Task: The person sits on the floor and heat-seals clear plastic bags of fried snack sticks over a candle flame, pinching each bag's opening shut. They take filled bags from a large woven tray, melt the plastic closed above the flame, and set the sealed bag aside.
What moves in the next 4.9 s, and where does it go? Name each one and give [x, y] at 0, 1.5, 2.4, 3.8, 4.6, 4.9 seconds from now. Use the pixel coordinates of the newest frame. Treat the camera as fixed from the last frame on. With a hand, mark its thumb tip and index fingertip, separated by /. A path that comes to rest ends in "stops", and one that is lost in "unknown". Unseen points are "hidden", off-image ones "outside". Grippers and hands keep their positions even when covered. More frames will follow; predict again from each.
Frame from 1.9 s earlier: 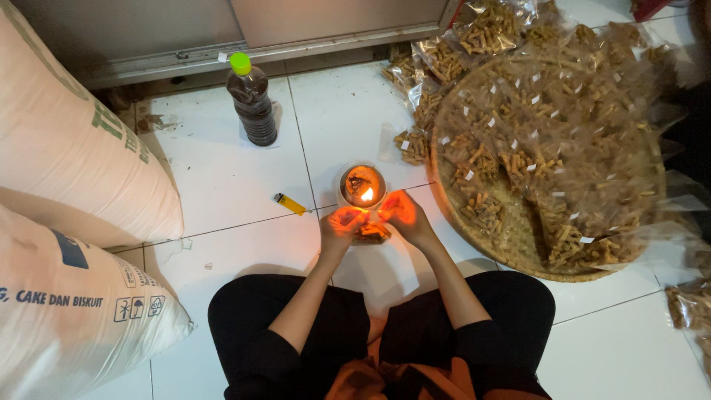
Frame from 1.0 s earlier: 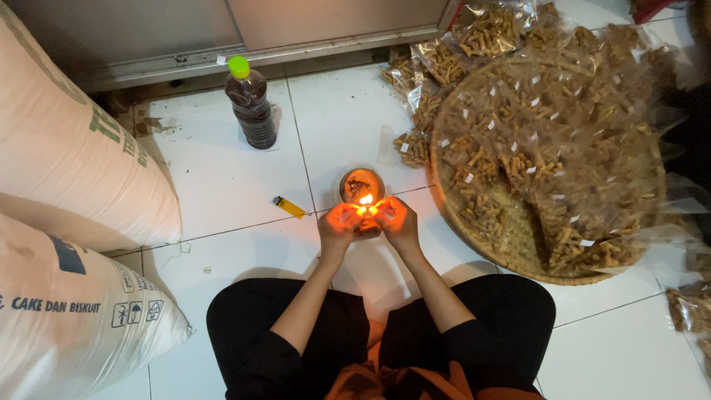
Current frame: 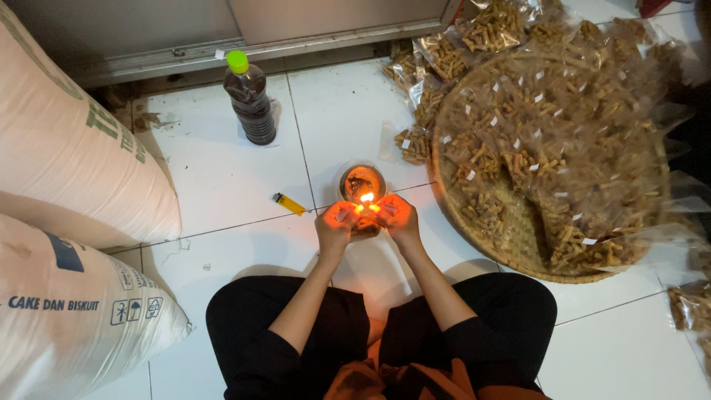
clear plastic bag of fried snack sticks: [366, 223] [358, 227] [353, 228] [353, 232] [371, 229] [371, 228]
left hand: [357, 210]/[355, 210] [347, 212]/[345, 213] [337, 216]/[337, 213] [337, 218]/[336, 217] [362, 220]/[359, 219] [360, 213]/[358, 213]
right hand: [373, 205]/[376, 205] [369, 206]/[366, 205] [369, 204]/[361, 204] [368, 207]/[361, 207] [402, 219]/[402, 206] [383, 211]/[379, 214]

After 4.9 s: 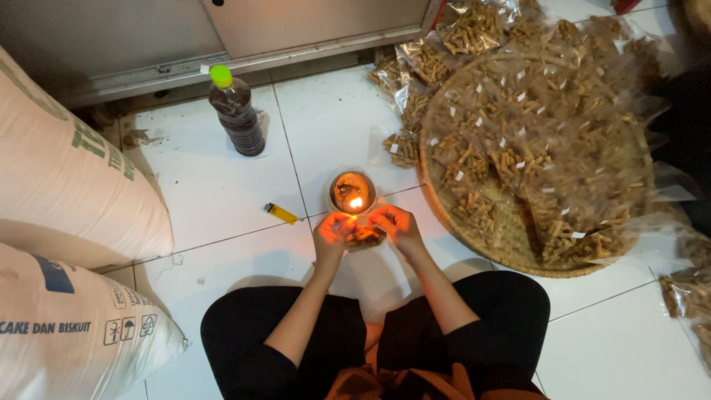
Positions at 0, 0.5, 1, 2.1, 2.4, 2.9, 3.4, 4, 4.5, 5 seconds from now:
clear plastic bag of fried snack sticks: [364, 233] [366, 229] [367, 229] [369, 228] [369, 228] [369, 228] [369, 230] [370, 230] [377, 237] [432, 252]
left hand: [353, 219]/[350, 219] [352, 218]/[351, 218] [353, 216]/[354, 215] [353, 216]/[353, 216] [352, 217]/[352, 217] [353, 217]/[354, 216] [354, 218]/[354, 218] [355, 220]/[357, 218] [365, 229]/[365, 225] [382, 246]/[378, 227]
right hand: [375, 216]/[372, 219] [380, 211]/[375, 212] [384, 208]/[379, 211] [393, 205]/[385, 210] [395, 206]/[385, 211] [397, 208]/[387, 212] [399, 208]/[389, 213] [399, 208]/[400, 202] [381, 226]/[382, 223] [431, 225]/[435, 219]

